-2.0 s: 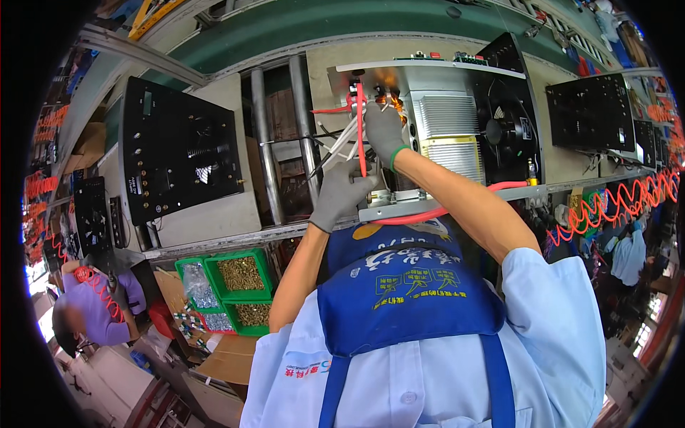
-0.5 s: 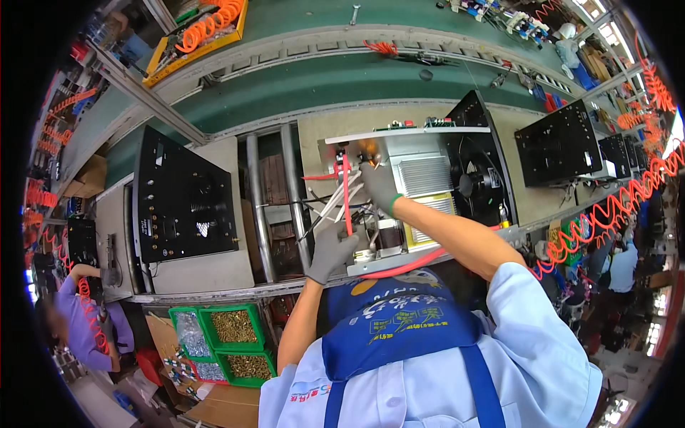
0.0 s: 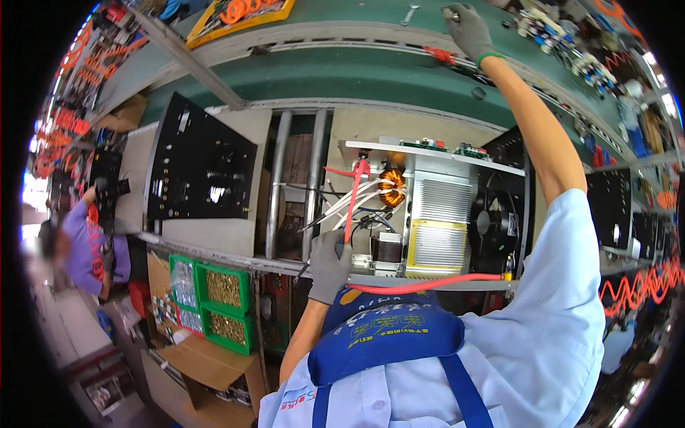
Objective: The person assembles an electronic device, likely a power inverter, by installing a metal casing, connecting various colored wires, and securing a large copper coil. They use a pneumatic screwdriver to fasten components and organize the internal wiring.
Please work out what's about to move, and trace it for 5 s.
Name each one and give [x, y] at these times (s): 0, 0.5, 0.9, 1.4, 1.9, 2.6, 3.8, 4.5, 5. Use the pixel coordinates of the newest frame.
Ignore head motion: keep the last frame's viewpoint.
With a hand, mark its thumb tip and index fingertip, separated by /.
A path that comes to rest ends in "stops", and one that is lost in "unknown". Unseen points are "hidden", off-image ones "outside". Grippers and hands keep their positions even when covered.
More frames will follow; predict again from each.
long red hose: [428, 285] [428, 285] [375, 282] [432, 267] [433, 271] [422, 269] [435, 277] [442, 267] [435, 249]
small silver fastener: hidden hidden hidden hidden hidden [182, 286] [348, 236] hidden hidden
left hand: [346, 246]/[341, 233] [348, 244]/[342, 233] [341, 237]/[326, 226] [195, 288]/[195, 286] [192, 267]/[193, 273] [182, 283]/[181, 280] [341, 242]/[347, 234] [334, 242]/[336, 218] [340, 227]/[341, 216]
right hand: [448, 12]/[451, 11] [424, 37]/[434, 27] [376, 292]/[359, 256] [384, 263]/[386, 254] [384, 261]/[388, 257] [369, 260]/[373, 256] [364, 260]/[364, 253] [357, 248]/[368, 254] [366, 268]/[371, 262]

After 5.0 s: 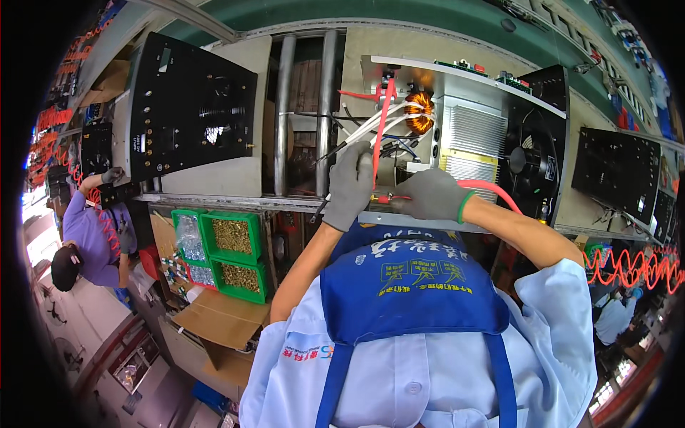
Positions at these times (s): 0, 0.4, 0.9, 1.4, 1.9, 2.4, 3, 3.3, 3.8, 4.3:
pneumatic screwdriver: hidden hidden hidden hidden [525, 244] [543, 263] [477, 282] [425, 291] [412, 301] [404, 306]
short red hose: [381, 128] [380, 127] [386, 114] [385, 107] [372, 107] [372, 109] [380, 129] [377, 142] stops
long red hose: [471, 184] [388, 198] [506, 223] [523, 242] [512, 223] [511, 230] [474, 219] [464, 209] stops
left hand: [366, 157]/[365, 144] [366, 156]/[368, 146] [395, 189]/[406, 178] [389, 195]/[390, 189] [370, 193]/[366, 183] [364, 194]/[361, 186] [378, 191]/[380, 184] [376, 189]/[376, 186] stops
right hand: [397, 205]/[401, 197] [384, 194]/[391, 214] [422, 188]/[428, 178] [496, 243]/[495, 240] [517, 237]/[522, 234] [544, 264]/[553, 261] [429, 246]/[453, 236] [391, 243]/[410, 241] [388, 242]/[403, 243] [381, 250]/[394, 250]

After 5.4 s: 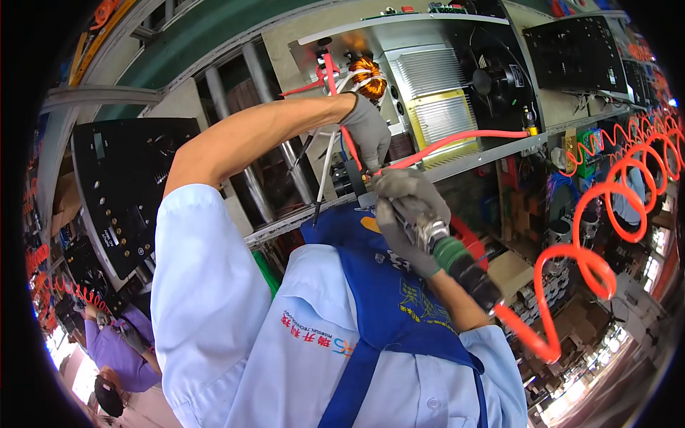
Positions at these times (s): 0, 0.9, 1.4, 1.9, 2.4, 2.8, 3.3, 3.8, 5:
pneumatic screwdriver: [441, 246] [411, 113] [402, 107] [387, 109] [510, 195] [504, 164] [518, 139] hidden hidden
short red hose: [344, 126] [336, 96] [336, 92] [336, 92] [345, 90] [367, 94] stops
long red hose: [451, 138] [451, 144] [454, 145] [464, 149] [511, 168] hidden hidden hidden hidden
left hand: [373, 174]/[363, 169] [389, 160]/[415, 148] [391, 156]/[415, 144] [387, 160]/[410, 147] [359, 190]/[383, 176] [338, 178]/[353, 168] [335, 177]/[344, 168] [349, 135]/[347, 113] [559, 228]/[556, 224]
right hand: [384, 199]/[387, 186] [359, 153]/[356, 139] [354, 155]/[357, 142] [348, 158]/[352, 134] [464, 212]/[471, 185] [497, 173]/[501, 171] [517, 149]/[518, 147] [470, 210]/[467, 211] [537, 281]/[533, 276]

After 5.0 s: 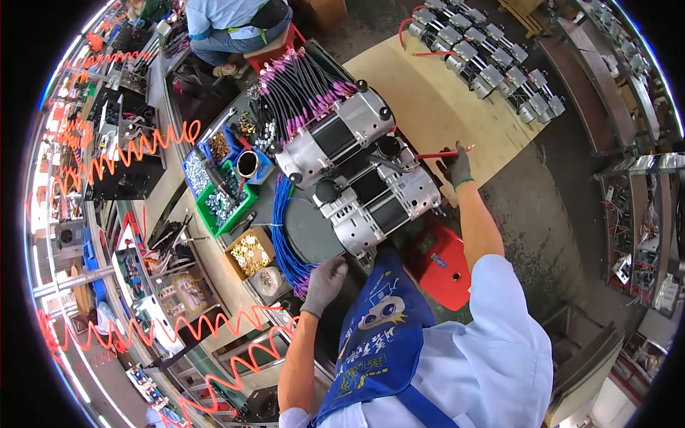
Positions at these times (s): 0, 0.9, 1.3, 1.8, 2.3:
silver and black compressor pump: [381, 208] [378, 201] [379, 238] [329, 399] outside
left hand: [345, 267]/[342, 260] [335, 211]/[351, 211] [320, 243]/[346, 241] [306, 415]/[307, 400] outside
right hand: [456, 143]/[448, 146] [404, 153]/[399, 161] [414, 168]/[403, 169] [298, 326]/[297, 325] outside

